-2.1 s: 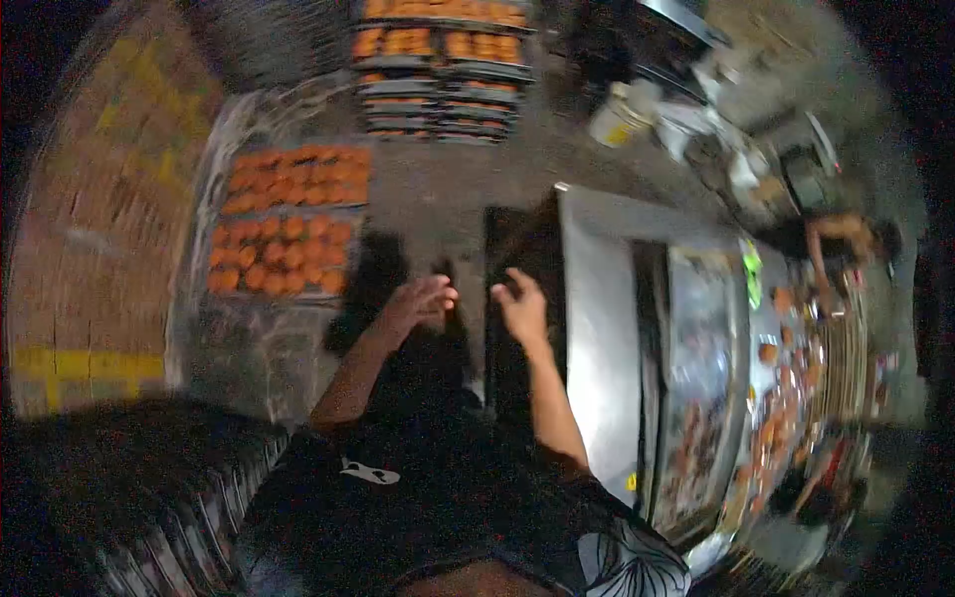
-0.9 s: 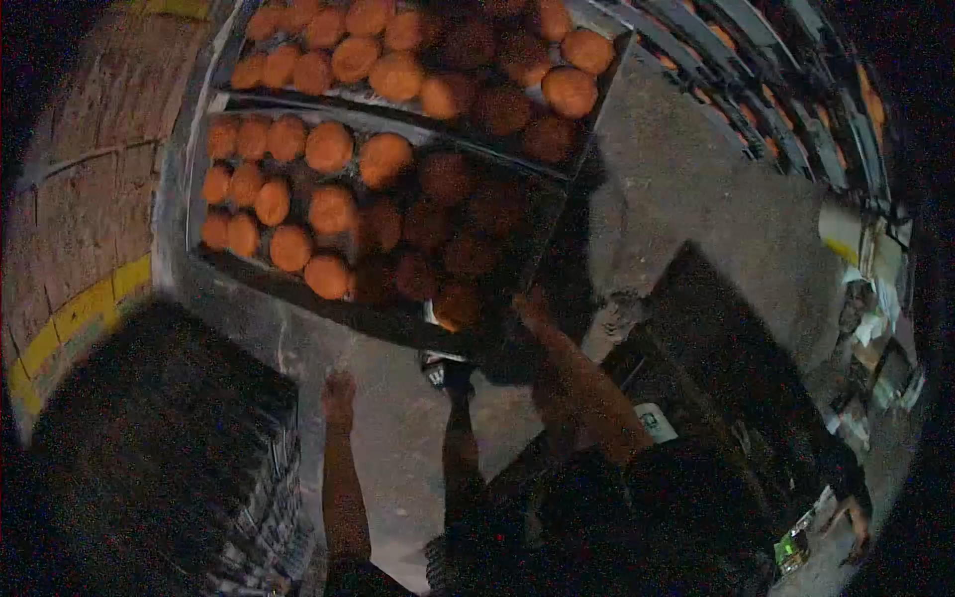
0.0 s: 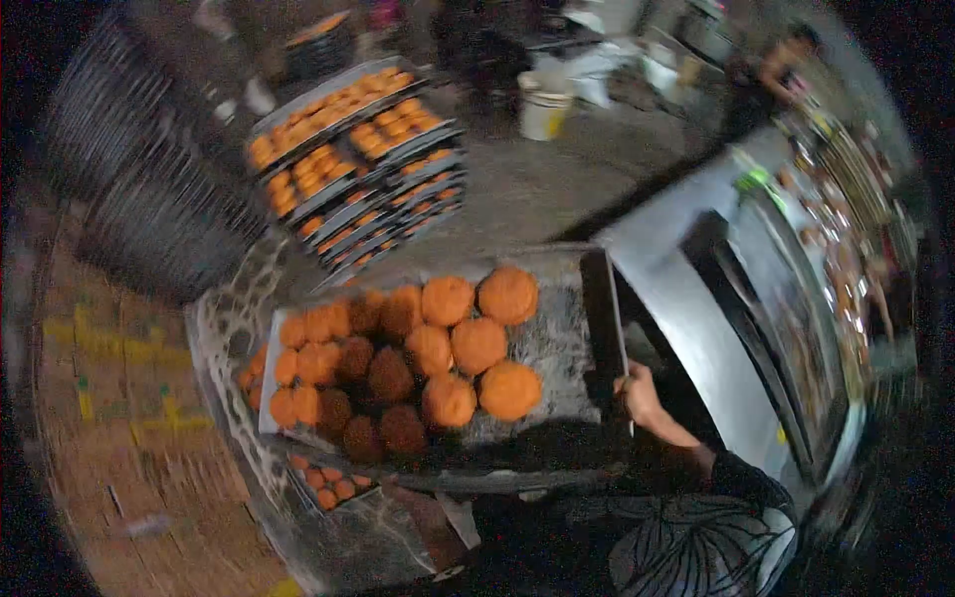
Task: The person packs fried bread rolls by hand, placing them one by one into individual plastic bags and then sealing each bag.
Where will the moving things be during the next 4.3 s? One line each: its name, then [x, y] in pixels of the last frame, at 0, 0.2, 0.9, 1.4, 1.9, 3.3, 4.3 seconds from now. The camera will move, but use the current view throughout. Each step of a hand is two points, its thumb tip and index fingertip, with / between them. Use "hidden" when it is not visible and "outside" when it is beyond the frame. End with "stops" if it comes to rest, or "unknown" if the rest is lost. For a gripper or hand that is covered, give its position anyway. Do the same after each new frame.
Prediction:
metal baking tray of rolls: [440, 363] [555, 313] [770, 356] [771, 353] stops
round fried bread roll: [363, 439] [439, 347] [786, 375] [799, 382] stops
round fried bread roll: [284, 406] [335, 257] [765, 248] [753, 282] [756, 273] stops
round fried bread roll: [401, 430] [503, 358] [804, 407] [821, 399] [812, 400] stops
round fried bread roll: [449, 400] [569, 350] [810, 436] [831, 411] [824, 416] stops
round fried bread roll: [510, 390] [628, 371] [811, 470] [835, 430] [828, 438] stops
round fried bread roll: hidden hidden [821, 436] [839, 398] [834, 407] stops
left hand: [391, 473]/[387, 466] [463, 410]/[457, 397] [806, 418]/[802, 416] [809, 407]/[803, 404] [773, 453]/[771, 429] [759, 442]/[753, 414] [755, 444]/[745, 418]
right hand: [620, 382]/[611, 364] [747, 424]/[742, 415] [846, 486]/[840, 493] [818, 436]/[819, 439] [830, 461]/[833, 460] [835, 467]/[829, 476] [838, 459]/[839, 462]

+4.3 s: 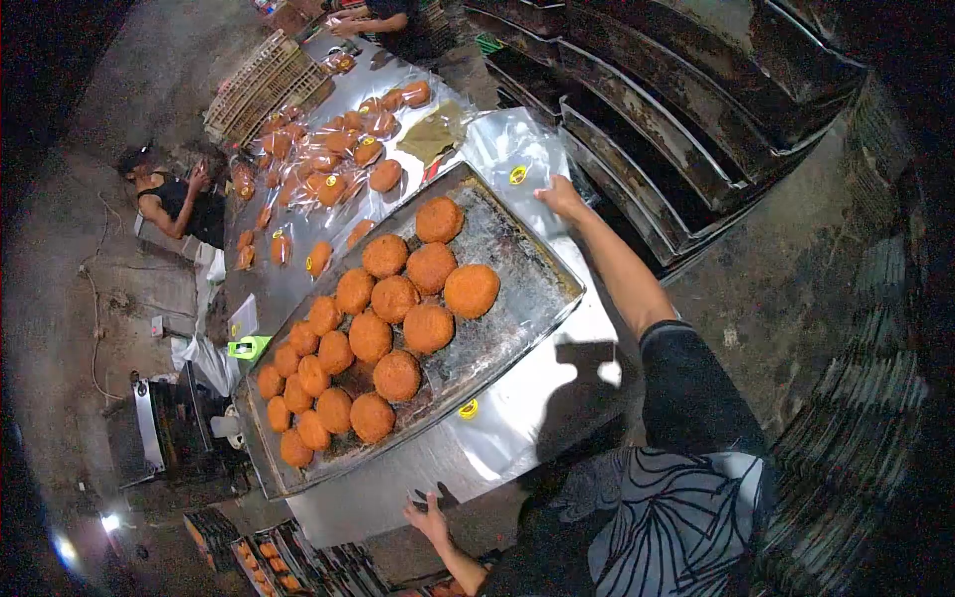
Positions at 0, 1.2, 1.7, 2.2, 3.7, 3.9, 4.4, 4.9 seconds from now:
clear plastic bag with yellow label: [492, 433] [492, 433] [507, 450] [356, 454] [392, 273] stops
clear plastic bag with yellow label: hidden hidden hidden hidden [488, 476] [490, 470] [494, 465] [501, 455]
small stack of clear plastic bags: [525, 172] [494, 435] [485, 429] stops
left hand: [433, 493]/[409, 496] [512, 465]/[511, 459] [519, 489]/[518, 486] [323, 492]/[325, 476] [490, 465]/[493, 465] [494, 479]/[493, 476] [498, 471]/[500, 467] [504, 477]/[502, 465]
right hand: [534, 197]/[545, 180] [516, 460]/[530, 433] [528, 486]/[532, 484] [351, 471]/[348, 451] [508, 500]/[516, 493] [509, 494]/[520, 487] [521, 499]/[529, 492] [537, 487]/[542, 475]

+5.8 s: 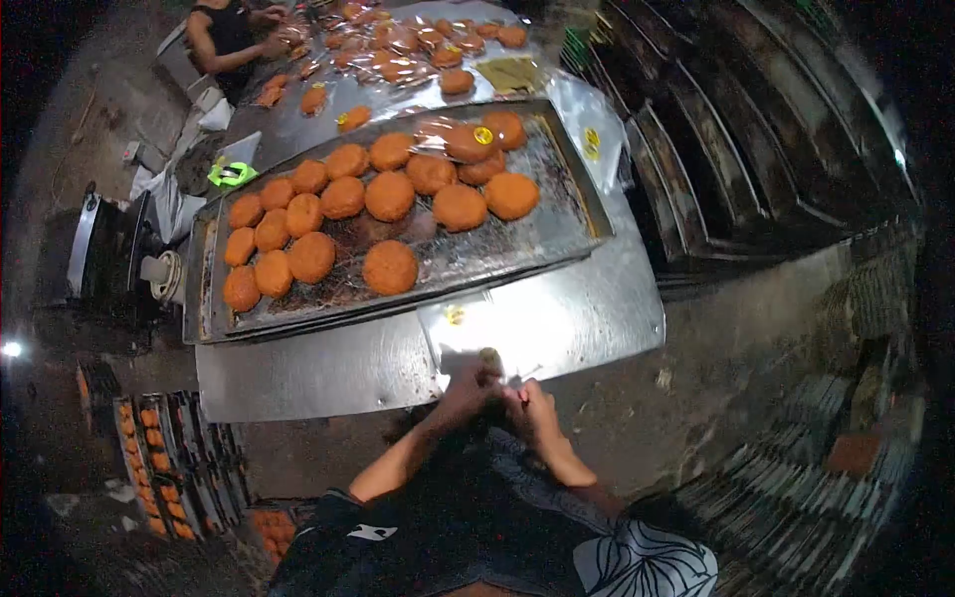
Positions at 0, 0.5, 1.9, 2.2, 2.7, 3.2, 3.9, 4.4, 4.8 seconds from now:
round fried bread roll: [242, 288] [242, 288] [276, 276] [240, 278] [315, 291] [368, 301] hidden hidden hidden
clear plastic bag with yellow label: [489, 366] [412, 296] [182, 321] [183, 339] [257, 261] [358, 304] hidden hidden hidden
clear plastic bag with yellow label: hidden hidden hidden hidden hidden hidden [460, 316] [449, 341] [463, 352]
left hand: [503, 382]/[500, 374] [443, 342]/[440, 331] [180, 329]/[190, 312] [171, 343]/[187, 319] [275, 291]/[301, 262] [398, 331]/[407, 322] [463, 343]/[460, 342] [445, 359]/[453, 354] [469, 384]/[468, 378]
right hand: [507, 391]/[520, 395] [443, 286]/[424, 282] [266, 289]/[249, 258] [227, 308]/[211, 266] [305, 318]/[301, 277] [378, 258]/[385, 258] [477, 341]/[482, 309] [415, 291]/[424, 262] [476, 392]/[484, 385]

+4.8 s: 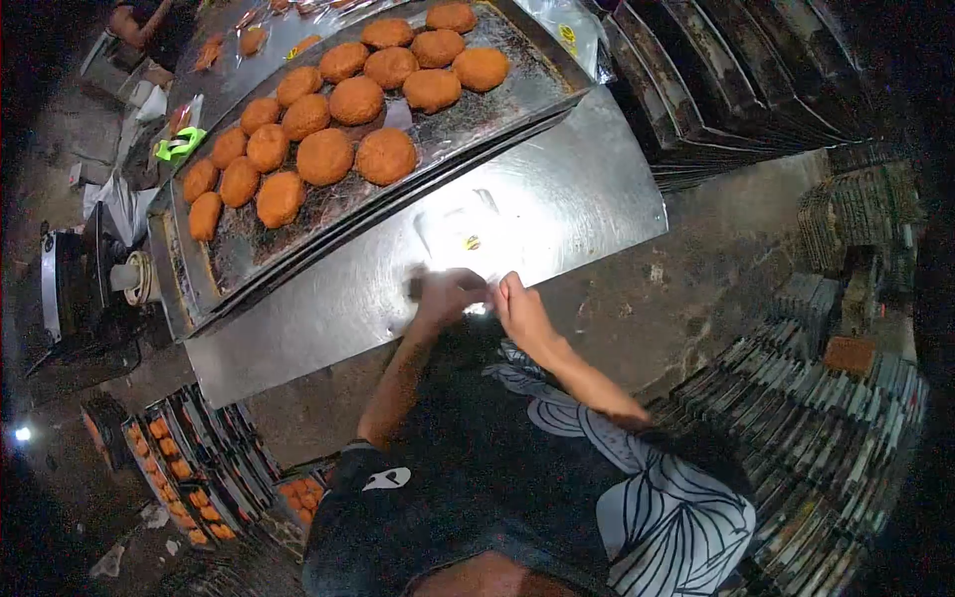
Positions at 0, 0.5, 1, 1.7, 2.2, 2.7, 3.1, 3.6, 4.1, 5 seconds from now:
round fried bread roll: [385, 157] [385, 157] [385, 157] [385, 157] [245, 259] [360, 202] hidden hidden hidden hidden
round fried bread roll: [431, 88] [431, 88] [431, 88] [431, 88] [431, 88] [431, 88] [431, 88] [431, 88] [422, 86] [361, 252]
clear plastic bag with yellow label: [469, 254] [458, 249] [424, 265] [293, 242] [213, 268] [356, 201] hidden hidden hidden hidden
clear plastic bag with yellow label: hidden hidden hidden hidden hidden hidden [471, 234] [493, 228] [295, 251] [314, 200]
left hand: [481, 288]/[477, 282] [456, 275]/[454, 270] [408, 287]/[398, 265] [288, 246]/[296, 227] [207, 275]/[218, 248] [407, 266]/[417, 256] [487, 273]/[480, 271] [536, 249]/[531, 247] [295, 246]/[297, 237] [333, 238]/[349, 200]
right hand: [491, 294]/[498, 286] [479, 288]/[481, 279] [426, 290]/[440, 286] [314, 257]/[301, 257] [258, 280]/[213, 221] [388, 244]/[400, 188] [492, 257]/[482, 235] [524, 252]/[515, 237] [411, 111]/[421, 69] [366, 275]/[379, 188]

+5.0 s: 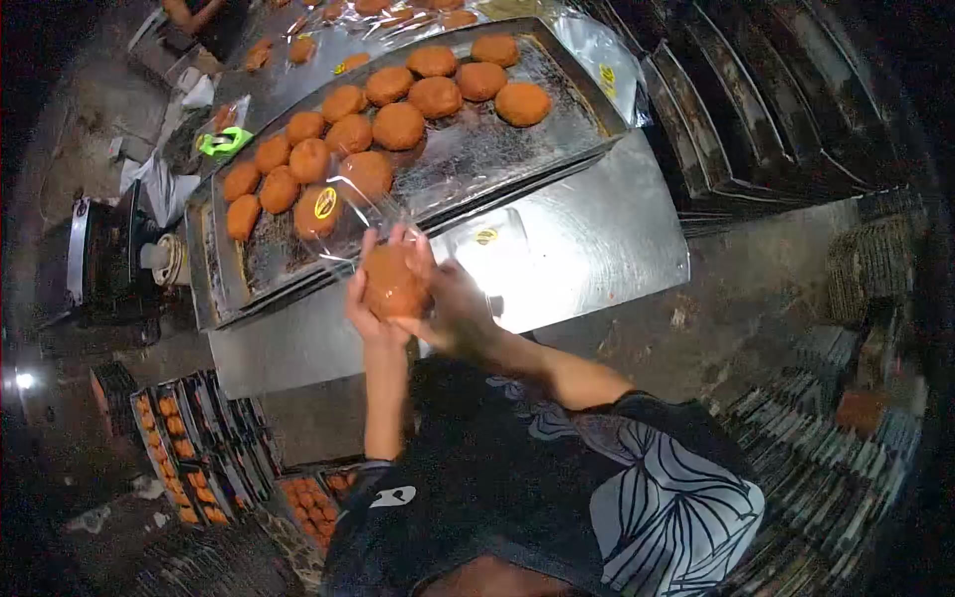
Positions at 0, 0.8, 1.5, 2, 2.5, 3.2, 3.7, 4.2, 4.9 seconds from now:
round fried bread roll: [394, 282] outside hidden hidden hidden hidden hidden hidden hidden
round fried bread roll: [522, 103] [522, 103] [522, 103] [500, 107] [399, 219] outside hidden hidden hidden
round fried bread roll: [480, 81] [480, 81] [480, 81] [480, 81] [480, 81] [480, 81] [480, 81] [480, 81] [347, 231]
clear plastic bag with yellow label: [355, 231] outside hidden hidden hidden hidden hidden hidden hidden
clear plastic bag with yellow label: hidden [489, 254] [499, 161] [334, 224] [346, 198] outside hidden hidden hidden
clear plastic bag with yellow label: hidden hidden hidden hidden hidden hidden [490, 268] [337, 249] [286, 268]
left hand: [370, 270]/[388, 234] [503, 295]/[504, 296] [531, 223]/[531, 217] [318, 232]/[322, 219] [371, 221]/[370, 199] [489, 312]/[492, 302] [520, 277]/[520, 274] [342, 250]/[343, 234] [296, 274]/[280, 260]
right hand: [398, 307]/[418, 231] [501, 271]/[495, 259] [561, 171]/[529, 160] [495, 120]/[495, 96] [394, 251]/[449, 166] [395, 113]/[399, 77] [528, 291]/[524, 289] [430, 141]/[429, 145] [375, 275]/[345, 219]

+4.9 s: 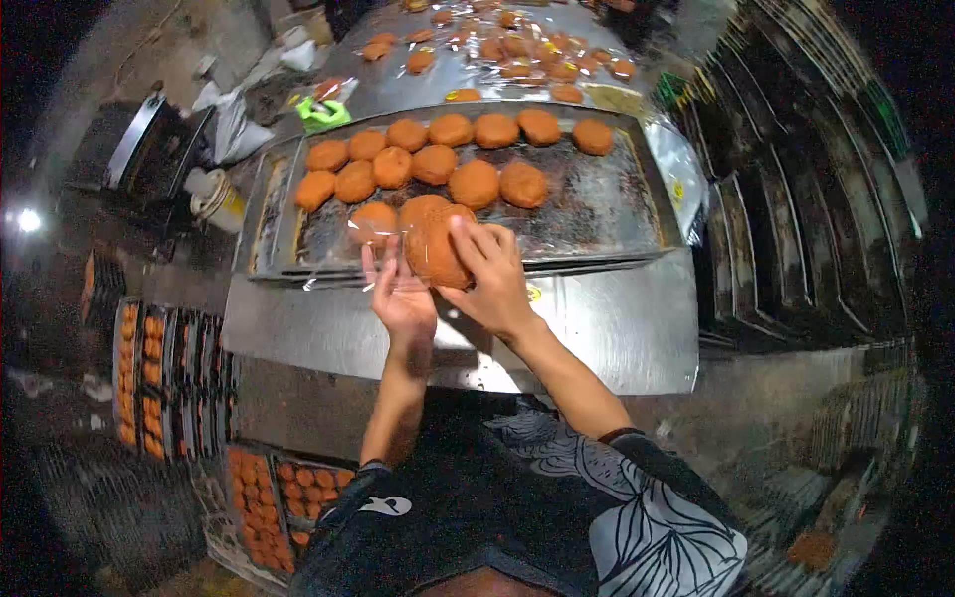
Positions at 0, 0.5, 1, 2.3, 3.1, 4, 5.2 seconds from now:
round fried bread roll: [443, 246] [481, 258] [469, 269] [513, 265] [532, 243] outside hidden
clear plastic bag with yellow label: [370, 254] [393, 199] [443, 193] [420, 210] [511, 189] outside hidden
clear plastic bag with yellow label: hidden hidden hidden hidden hidden [542, 319] [334, 248]
left hand: [381, 263]/[364, 244] [439, 258]/[410, 229] [410, 233]/[449, 219] [504, 275]/[479, 232] [546, 283]/[534, 233] [515, 350]/[515, 346] [334, 252]/[344, 243]
right hand: [455, 294]/[459, 236] [465, 289]/[506, 235] [469, 315]/[483, 260] [512, 305]/[548, 258] [515, 281]/[562, 227] [530, 329]/[526, 311] [383, 242]/[396, 211]

